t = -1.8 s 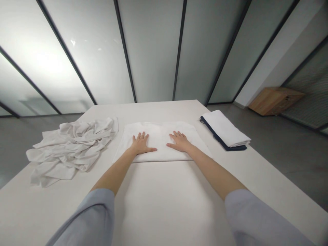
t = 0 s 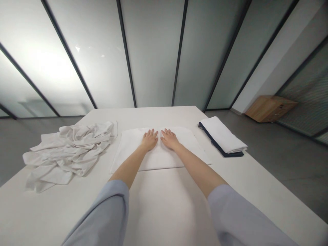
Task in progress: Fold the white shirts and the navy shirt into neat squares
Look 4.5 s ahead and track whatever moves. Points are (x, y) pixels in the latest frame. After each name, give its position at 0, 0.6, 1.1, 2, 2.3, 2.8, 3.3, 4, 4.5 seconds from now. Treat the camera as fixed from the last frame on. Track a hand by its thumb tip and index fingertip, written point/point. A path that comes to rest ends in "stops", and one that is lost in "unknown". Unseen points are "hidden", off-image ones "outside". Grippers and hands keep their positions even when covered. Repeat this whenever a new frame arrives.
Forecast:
white shirt: (159, 148) (159, 149) (157, 151) (160, 152) (162, 155) (162, 156) (163, 157) (162, 159) (161, 149)
left hand: (157, 139)/(157, 132) (139, 138)/(134, 133) (139, 145)/(140, 139) (151, 161)/(144, 164) (150, 153)/(149, 155) (144, 147)/(139, 143) (146, 144)/(140, 137) (144, 147)/(143, 138) (144, 136)/(144, 128)
right hand: (161, 138)/(162, 132) (179, 136)/(182, 132) (165, 148)/(164, 141) (176, 146)/(178, 141) (178, 145)/(178, 141) (179, 145)/(181, 142) (179, 142)/(179, 140) (181, 144)/(178, 139) (183, 136)/(179, 130)

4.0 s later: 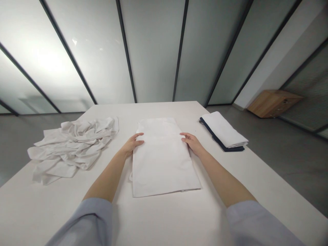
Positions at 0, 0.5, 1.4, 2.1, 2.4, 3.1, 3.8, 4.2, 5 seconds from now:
white shirt: (162, 154) (162, 144) (159, 139) (160, 141) (160, 141) (157, 140) (157, 137) (158, 136) (159, 135)
left hand: (145, 142)/(144, 134) (145, 131)/(144, 123) (153, 144)/(150, 141) (149, 144)/(147, 138) (149, 145)/(147, 139) (165, 161)/(162, 146) (161, 154)/(160, 144) (153, 150)/(156, 143) (142, 148)/(147, 140)
right hand: (182, 139)/(179, 134) (184, 131)/(180, 125) (175, 140)/(174, 139) (173, 141)/(174, 135) (173, 141)/(174, 135) (172, 142)/(171, 138) (165, 152)/(165, 144) (166, 152)/(165, 145) (182, 146)/(173, 138)

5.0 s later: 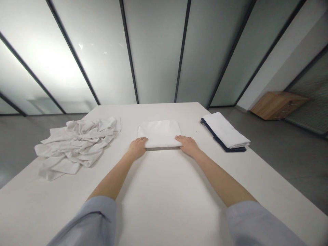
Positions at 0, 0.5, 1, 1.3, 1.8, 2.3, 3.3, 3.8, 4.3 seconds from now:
white shirt: (160, 135) (161, 135) (159, 138) (161, 139) (160, 138) (160, 141) (160, 143) stops
left hand: (143, 148)/(148, 140) (143, 146)/(143, 141) (141, 145)/(144, 143) (141, 148)/(145, 144) (142, 140)/(142, 142) (138, 139)/(138, 144) (157, 141)/(152, 134) (145, 140)/(142, 135) (137, 136)/(138, 137)
right hand: (183, 146)/(174, 139) (181, 142)/(180, 139) (182, 150)/(176, 139) (182, 150)/(176, 142) (182, 137)/(179, 140) (181, 137)/(181, 143) (163, 140)/(164, 134) (178, 138)/(180, 135) (176, 140)/(179, 139)

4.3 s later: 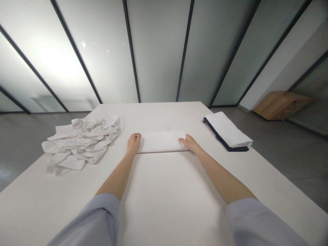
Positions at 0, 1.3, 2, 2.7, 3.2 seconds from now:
white shirt: (162, 142) (163, 144) (215, 129) (225, 128) (232, 127)
right hand: (178, 139)/(181, 138) (179, 141)/(175, 139) (232, 127)/(231, 123) unknown

